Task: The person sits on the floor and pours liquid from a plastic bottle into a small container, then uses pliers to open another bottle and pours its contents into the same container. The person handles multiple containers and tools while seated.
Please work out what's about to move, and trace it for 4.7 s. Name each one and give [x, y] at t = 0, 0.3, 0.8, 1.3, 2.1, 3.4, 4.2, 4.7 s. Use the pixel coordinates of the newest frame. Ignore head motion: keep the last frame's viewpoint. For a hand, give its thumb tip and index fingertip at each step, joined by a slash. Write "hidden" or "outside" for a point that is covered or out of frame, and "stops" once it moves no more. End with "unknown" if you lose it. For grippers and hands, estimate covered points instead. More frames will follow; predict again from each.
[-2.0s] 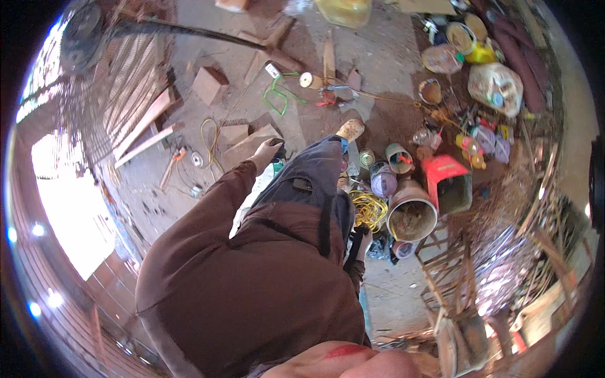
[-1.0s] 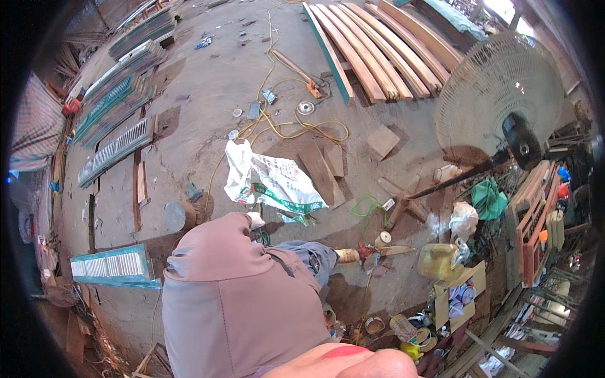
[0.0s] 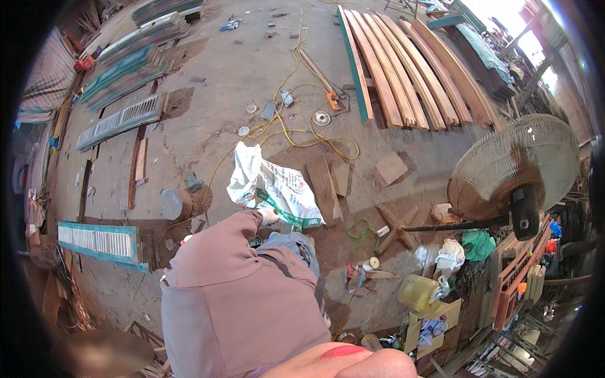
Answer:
left hand: [278, 218]/[275, 216] [271, 220]/[265, 217] [269, 222]/[262, 217] [271, 222]/[265, 216] [274, 224]/[270, 223] [324, 180]/[315, 178] [377, 255]/[369, 255] [396, 305]/[393, 302]
right hand: [323, 306]/[320, 307] [327, 300]/[324, 300] [324, 300]/[321, 300] [324, 304]/[321, 304] [311, 312]/[306, 311] [281, 294]/[278, 292] [287, 319]/[286, 320] [307, 341]/[306, 339]

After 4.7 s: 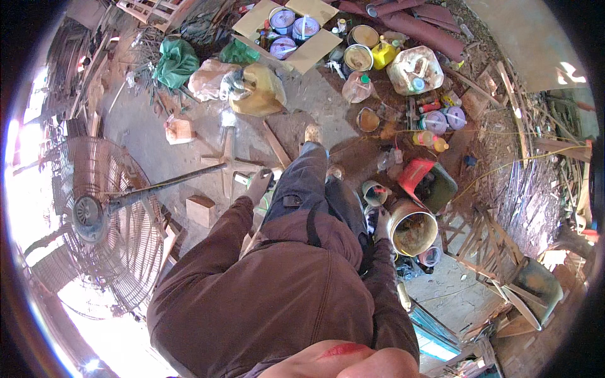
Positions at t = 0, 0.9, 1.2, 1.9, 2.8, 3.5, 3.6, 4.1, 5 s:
shallow cut plastic tub of brown paste: [368, 120] [368, 120] [368, 120] [368, 120] [368, 120] [368, 120] [368, 120] [368, 120] [355, 126]
left hand: [271, 173]/[273, 172] [302, 127]/[299, 129] [289, 150]/[295, 144] [248, 160]/[250, 159] [253, 154]/[248, 153] [330, 129]/[333, 129] [325, 134]/[329, 135] [349, 125]/[353, 120] [353, 79]/[354, 72]
right hand: [377, 208]/[376, 208] [334, 182]/[342, 179] [315, 194]/[325, 192] [306, 189]/[305, 193] [269, 173]/[266, 174] [339, 136]/[343, 137] [349, 138]/[354, 138] [357, 130]/[363, 124] [351, 136]/[356, 140]

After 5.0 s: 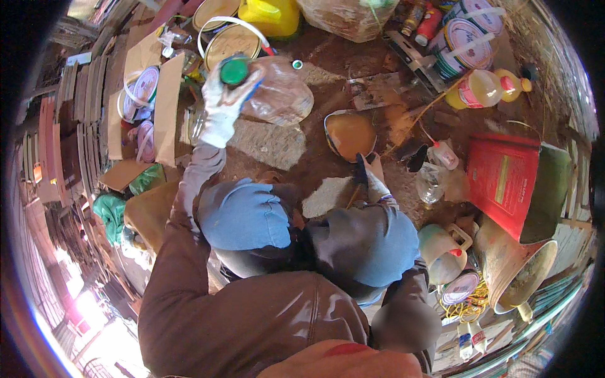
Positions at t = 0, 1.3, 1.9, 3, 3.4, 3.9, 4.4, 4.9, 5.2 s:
large clear bottle with green cap: [269, 90] [209, 128] [210, 121] [225, 127] [200, 125] stops
plastic measuring jug with teal paint: [441, 253] [441, 253] [441, 253] [441, 253] [429, 243] [433, 208] [406, 176] [410, 151] [410, 154]
red-handled paintbrush: [455, 252] [455, 252] [455, 252] [455, 252] [441, 234] [427, 215] [410, 193] [412, 166] hidden
shallow cut plastic tub of brown paste: [351, 134] [367, 105] [366, 92] stops
left hand: [254, 74]/[242, 61] [175, 120]/[166, 114] [167, 132]/[158, 122] [215, 139]/[221, 119] [304, 170]/[326, 148] [398, 159]/[444, 126] [364, 142]/[379, 134] [384, 150]/[389, 140] [382, 160]/[389, 152]
right hand: [358, 153]/[369, 151] [377, 122]/[393, 115] [367, 166]/[387, 154] [460, 257]/[474, 248] [450, 251]/[456, 244] [454, 206]/[458, 189] [434, 164]/[436, 149] [400, 175]/[418, 170] [402, 173]/[416, 170]

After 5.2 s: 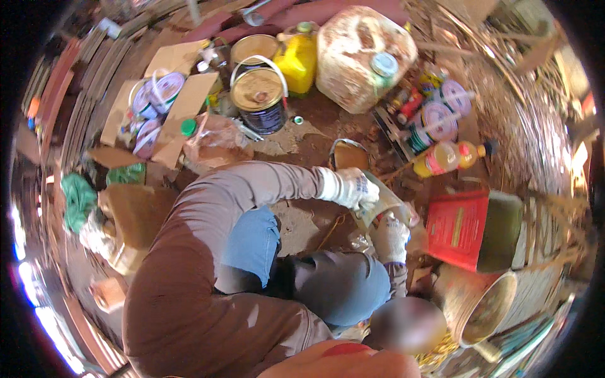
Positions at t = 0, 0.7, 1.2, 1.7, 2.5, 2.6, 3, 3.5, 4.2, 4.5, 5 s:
plastic measuring jug with teal paint: [383, 203] [386, 201] [385, 202] [384, 206] [383, 205] [384, 203] [393, 212] [395, 217] [405, 180] [405, 182] [404, 175]
red-handled paintbrush: hidden hidden hidden hidden hidden hidden hidden hidden [422, 203] [418, 205] [401, 200]
left hand: [359, 208]/[366, 201] [367, 206]/[372, 197] [369, 202]/[376, 193] [371, 198]/[379, 192] [380, 192]/[390, 178] [380, 192]/[391, 178] [378, 197]/[393, 192] [388, 192]/[404, 186] [360, 167]/[371, 153] [372, 158]/[385, 147] [368, 158]/[382, 142]
right hand: [372, 223]/[385, 221] [384, 219]/[390, 216] [386, 215]/[391, 213] [390, 205]/[392, 205] [381, 203]/[388, 196] [386, 210]/[394, 198] [396, 201]/[397, 192] [393, 209]/[397, 204] [418, 228]/[433, 211] [410, 229]/[428, 214] [390, 233]/[408, 212]

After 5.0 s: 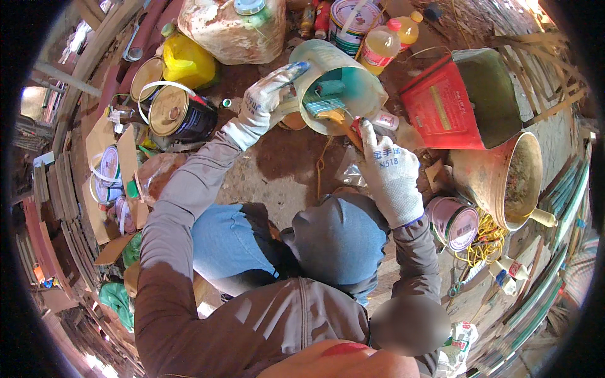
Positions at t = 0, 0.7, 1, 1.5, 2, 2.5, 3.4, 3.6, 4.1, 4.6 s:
plastic measuring jug with teal paint: [337, 90] [330, 91] [327, 96] [260, 91] [233, 95] [233, 105] [243, 116] [253, 121] [260, 142] [246, 153]
red-handled paintbrush: [344, 119] [352, 113] [374, 118] [274, 109] [249, 106] [250, 117] [253, 123] [265, 130] [274, 150] [255, 161]
left hand: [292, 97]/[295, 73] [283, 89]/[291, 72] [270, 92]/[276, 72] [222, 115]/[217, 91] [200, 133]/[191, 115] [202, 143]/[191, 122] [207, 145]/[198, 121] [215, 148]/[208, 126] [249, 164]/[247, 148] [261, 177]/[254, 158]
right hand: [362, 156]/[367, 124] [357, 136]/[362, 112] [334, 140]/[349, 113] [387, 170]/[383, 175] [397, 150]/[398, 153] [402, 159]/[409, 157] [333, 179]/[341, 154] [342, 172]/[349, 158] [386, 167]/[400, 159] [373, 95]/[379, 99]

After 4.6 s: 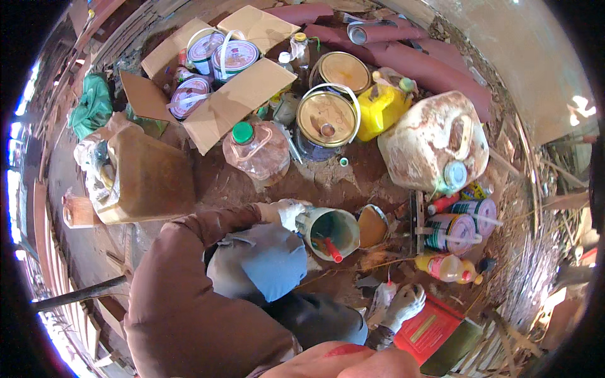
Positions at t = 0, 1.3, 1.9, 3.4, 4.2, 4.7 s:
plastic measuring jug with teal paint: [330, 233] [374, 167] [319, 207] [295, 212] [295, 212] [308, 218]
red-handled paintbrush: [329, 246] [377, 184] [320, 222] [296, 223] [296, 223] [308, 228]
small cup holding orange and green brushes: hidden hidden hidden [294, 86] [367, 172] [368, 174]
left hand: [296, 230]/[308, 214] [344, 205]/[332, 193] [293, 221]/[289, 212] [169, 112]/[190, 104] [257, 223]/[266, 205] [272, 225]/[279, 210]
right hand: [408, 283]/[407, 287] [411, 126]/[431, 104] [409, 124]/[420, 106] [321, 122]/[319, 117] [371, 192]/[372, 185] [334, 227]/[343, 221]

